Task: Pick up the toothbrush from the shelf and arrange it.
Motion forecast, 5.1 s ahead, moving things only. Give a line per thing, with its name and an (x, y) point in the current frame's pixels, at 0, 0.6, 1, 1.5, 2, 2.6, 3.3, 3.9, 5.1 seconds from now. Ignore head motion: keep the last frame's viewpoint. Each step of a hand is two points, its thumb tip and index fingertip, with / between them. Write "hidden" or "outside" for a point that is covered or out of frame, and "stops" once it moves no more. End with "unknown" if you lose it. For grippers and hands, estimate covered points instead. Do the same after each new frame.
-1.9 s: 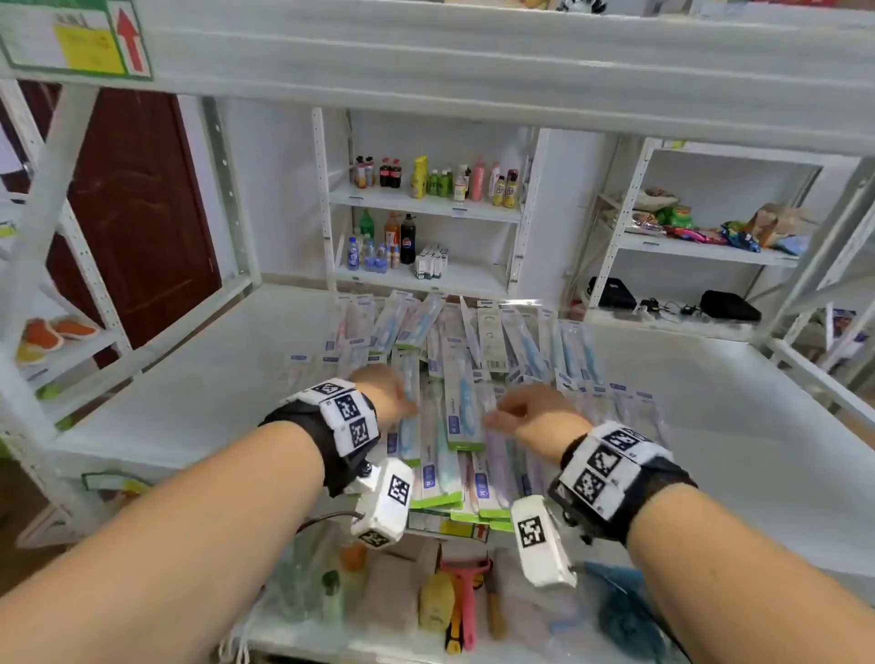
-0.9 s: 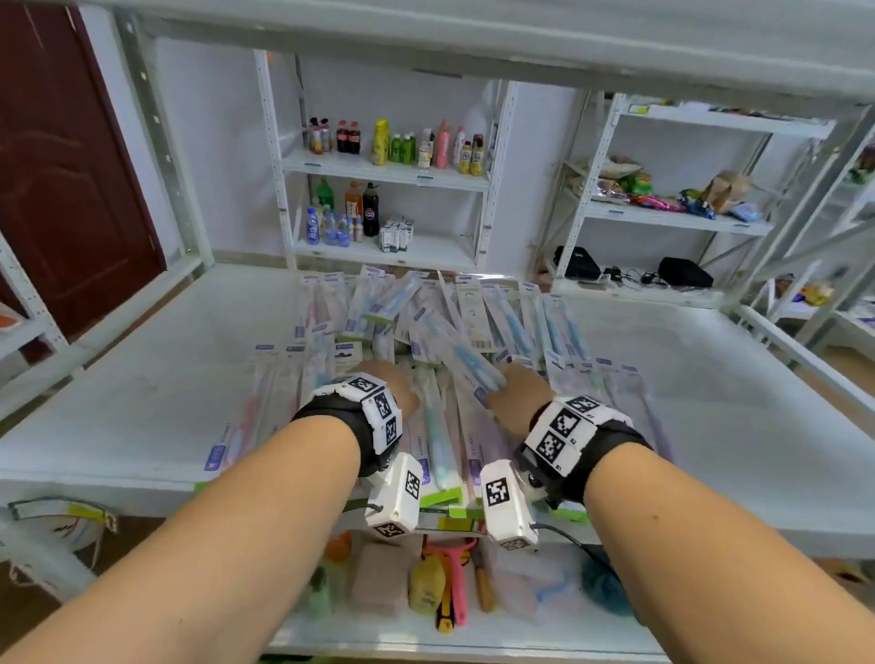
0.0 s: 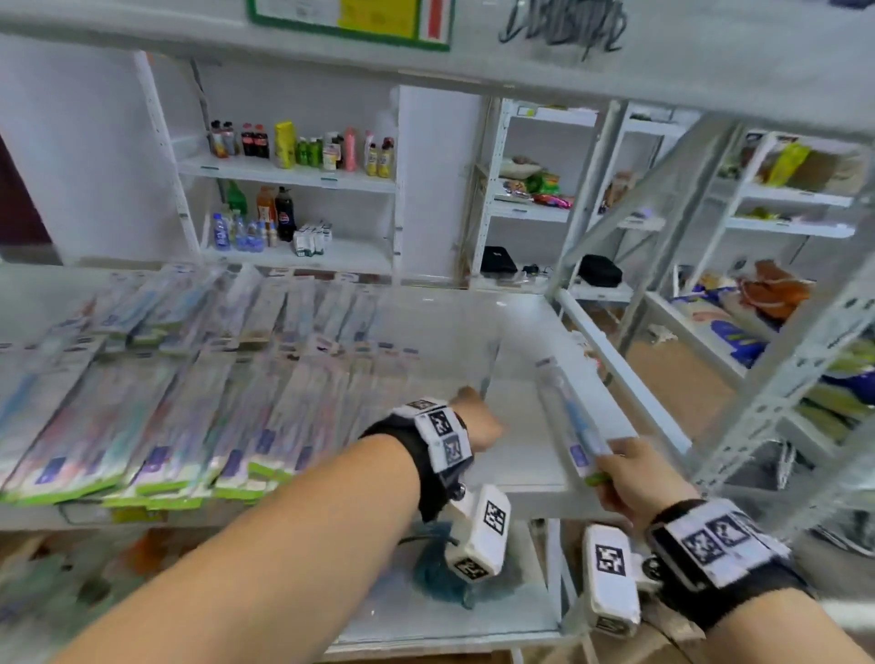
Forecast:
packaged blue toothbrush: (571, 418) (546, 408) stops
packaged blue toothbrush: (488, 372) (509, 406) stops
packaged purple toothbrush: (402, 386) (402, 386) (402, 386) (432, 409) (457, 405) (514, 335) (507, 314) (491, 319) (491, 319)
packaged purple toothbrush: (378, 378) (378, 378) (378, 378) (394, 384) (404, 390) (448, 325) (474, 310) (468, 320) (468, 320)
left hand: (497, 422)/(470, 407) (408, 400)/(398, 402) (353, 435)/(364, 425) (393, 467)/(372, 445) (399, 453)/(373, 437) (424, 357)/(427, 351) (461, 335)/(461, 332) (351, 343)/(360, 337) (169, 394)/(184, 383)
right hand: (595, 458)/(591, 462) (504, 414)/(504, 416) (377, 438)/(401, 432) (429, 454)/(439, 428) (469, 449)/(484, 452) (516, 357)/(505, 366) (517, 336)/(516, 336) (420, 359)/(419, 360) (377, 389)/(381, 402)

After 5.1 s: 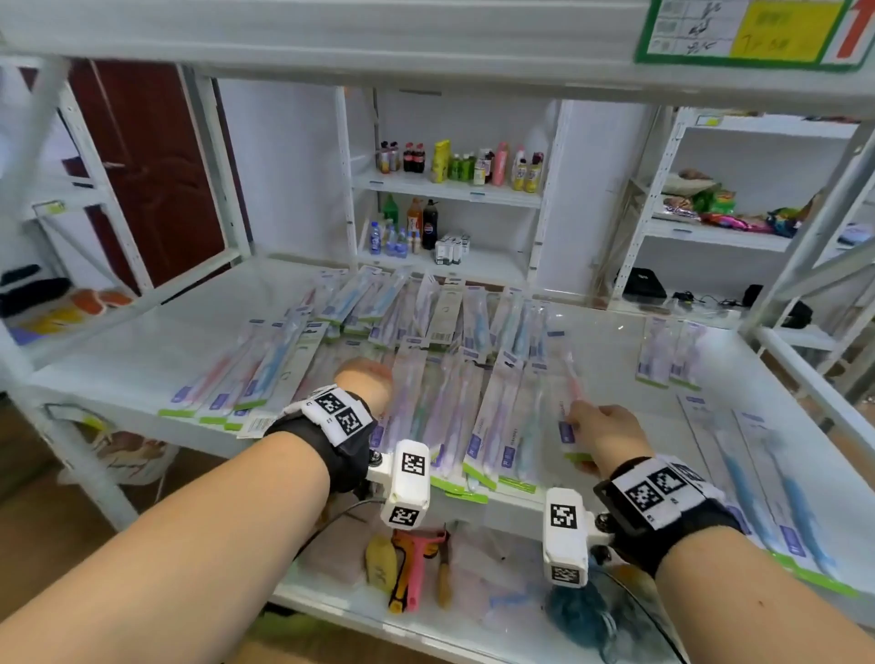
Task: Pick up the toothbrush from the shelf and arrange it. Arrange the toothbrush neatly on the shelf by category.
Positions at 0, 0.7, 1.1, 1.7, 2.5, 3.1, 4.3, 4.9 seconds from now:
packaged pink toothbrush: (571, 404) (528, 393) (517, 402) (468, 371) (164, 349) (142, 338) stops
packaged pink toothbrush: hidden (329, 384) (329, 385) (320, 379) (74, 356) (97, 357) (89, 363) (89, 363)
packaged pink toothbrush: (212, 370) (212, 370) (212, 370) (212, 370) (212, 370) (212, 370) (197, 365) (99, 344)
packaged pink toothbrush: (239, 375) (239, 375) (239, 375) (239, 375) (239, 375) (239, 375) (242, 369) (189, 351)
left hand: (387, 381)/(400, 373) (317, 421)/(308, 410) (314, 427)/(303, 424) (308, 391)/(302, 400) (57, 389)/(68, 382) (50, 380)/(62, 370) (186, 398)/(154, 399) (73, 361)/(64, 380)
right hand: (570, 409)/(570, 424) (530, 406)/(529, 423) (521, 413)/(519, 428) (470, 384)/(468, 400) (162, 373)/(153, 368) (158, 380)/(153, 373) (211, 404)/(245, 391) (157, 376)/(198, 352)

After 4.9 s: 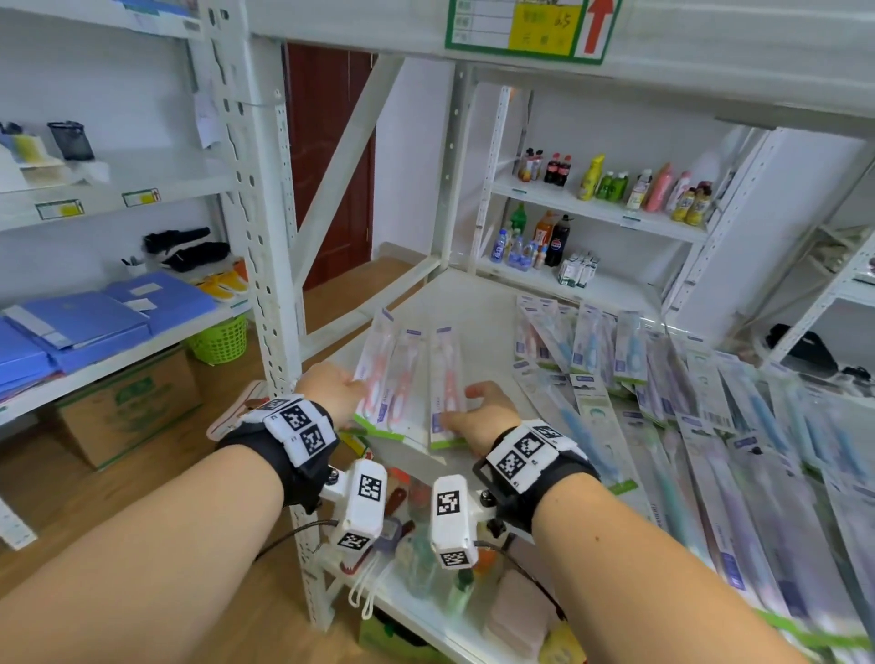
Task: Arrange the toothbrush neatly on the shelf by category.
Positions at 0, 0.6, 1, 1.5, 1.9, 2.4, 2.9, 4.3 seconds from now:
packaged pink toothbrush: (446, 383) (430, 375) stops
packaged blue toothbrush: (567, 422) (555, 407) (591, 406) (711, 400) (739, 368) (785, 382) (853, 406) outside
packaged blue toothbrush: (544, 331) (544, 331) (544, 331) (544, 331) (544, 331) (599, 334) (610, 312) outside
left hand: (361, 382)/(353, 402) (442, 372)/(446, 376) (500, 396)/(501, 397) (582, 383)/(572, 397) (602, 357)/(577, 354) (609, 370)/(577, 353) (606, 336)/(590, 334) outside
right hand: (440, 417)/(466, 391) (568, 448)/(596, 440) (612, 455)/(621, 448) (699, 418)/(703, 430) (733, 405)/(732, 415) (766, 414)/(760, 424) (829, 437)/(819, 445) outside

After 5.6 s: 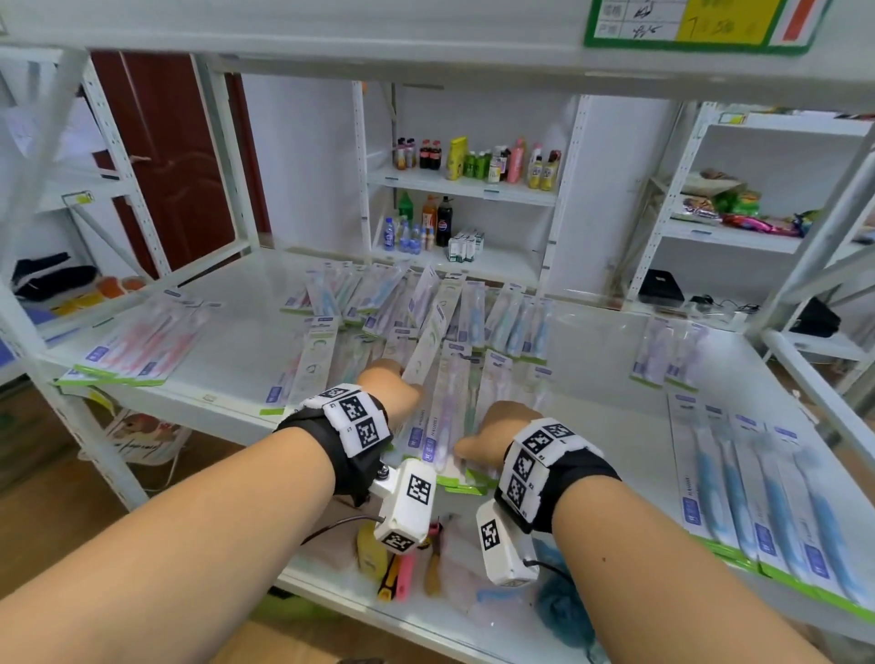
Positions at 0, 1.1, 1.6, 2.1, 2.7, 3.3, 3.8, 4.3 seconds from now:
packaged purple toothbrush: (432, 333) (613, 340) (619, 335) (624, 340) stops
packaged purple toothbrush: (492, 390) (728, 363) (732, 367) (722, 363) stops
packaged blue toothbrush: (537, 329) (537, 329) (537, 329) (537, 329) (537, 329) (537, 329) (561, 327) (577, 325)
packaged blue toothbrush: (521, 326) (521, 326) (521, 326) (521, 326) (521, 326) (521, 326) (540, 315) (539, 301)
left hand: (417, 387)/(409, 387) (612, 336)/(608, 356) (606, 339)/(619, 347) (555, 323)/(550, 321) (541, 351)/(529, 341) (530, 354)/(524, 345) (530, 362)/(515, 338) (525, 348)/(513, 346)
right hand: (455, 449)/(482, 452) (726, 394)/(728, 398) (746, 358)/(743, 371) (703, 367)/(697, 359) (621, 358)/(614, 355) (587, 347)/(591, 354) (549, 358)/(575, 354) (583, 354)/(598, 355)

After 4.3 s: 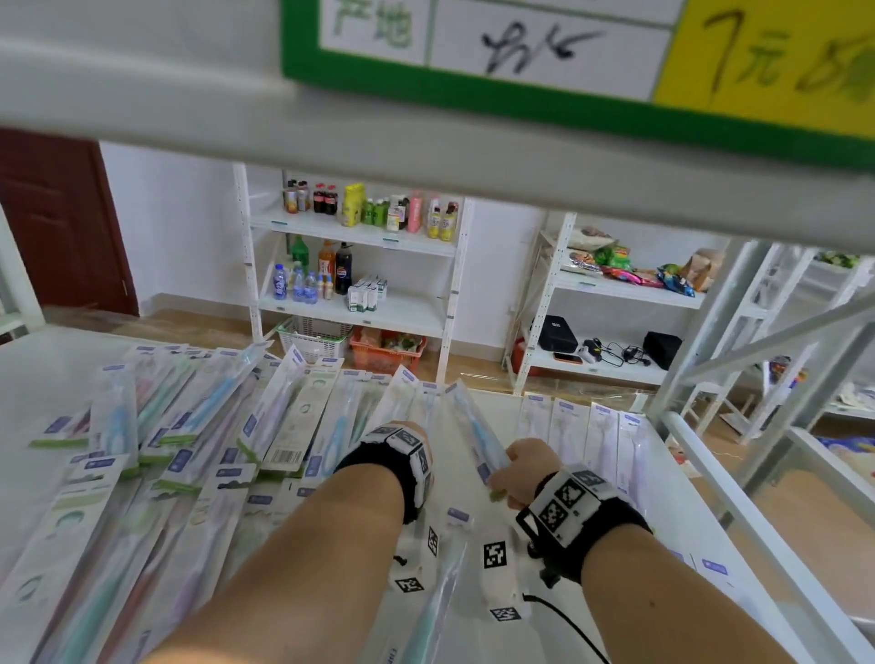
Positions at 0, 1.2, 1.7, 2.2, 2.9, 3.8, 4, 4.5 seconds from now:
packaged blue toothbrush: (476, 431) (759, 612) outside outside outside outside outside hidden
packaged blue toothbrush: (427, 411) (620, 626) outside outside outside hidden hidden hidden
packaged green toothbrush: (435, 596) (435, 596) (435, 596) (439, 598) (379, 491) (156, 480) (124, 490) outside
packaged green toothbrush: hidden hidden hidden hidden hidden (341, 630) (343, 599) (67, 529)
left hand: (410, 480)/(394, 479) (559, 645)/(568, 643) outside outside (342, 562)/(325, 580) (53, 556)/(80, 545) (4, 572)/(36, 561) outside
right hand: (483, 479)/(502, 475) outside outside outside (437, 644)/(437, 663) (347, 663)/(381, 651) (342, 639)/(386, 597) (45, 550)/(65, 541)

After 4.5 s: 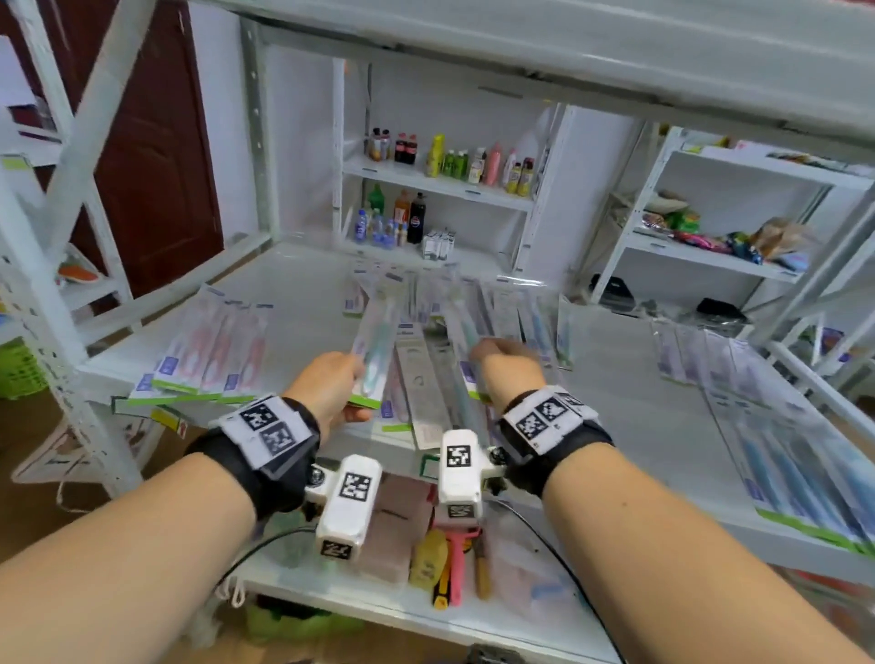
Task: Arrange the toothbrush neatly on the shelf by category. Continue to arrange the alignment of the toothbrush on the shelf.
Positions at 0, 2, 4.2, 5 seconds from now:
packaged green toothbrush: (376, 338) (266, 260) (282, 272) (282, 272)
packaged green toothbrush: (465, 342) (297, 277) stops
packaged blue toothbrush: hidden (368, 282) (570, 297) (758, 394)
packaged blue toothbrush: hidden hidden (451, 244) (662, 359)
left hand: (359, 368)/(370, 370) (271, 279)/(270, 282) (452, 288)/(457, 288) (635, 391)/(650, 386)
right hand: (474, 346)/(468, 348) (387, 280)/(386, 279) (572, 318)/(573, 315) (772, 424)/(756, 426)

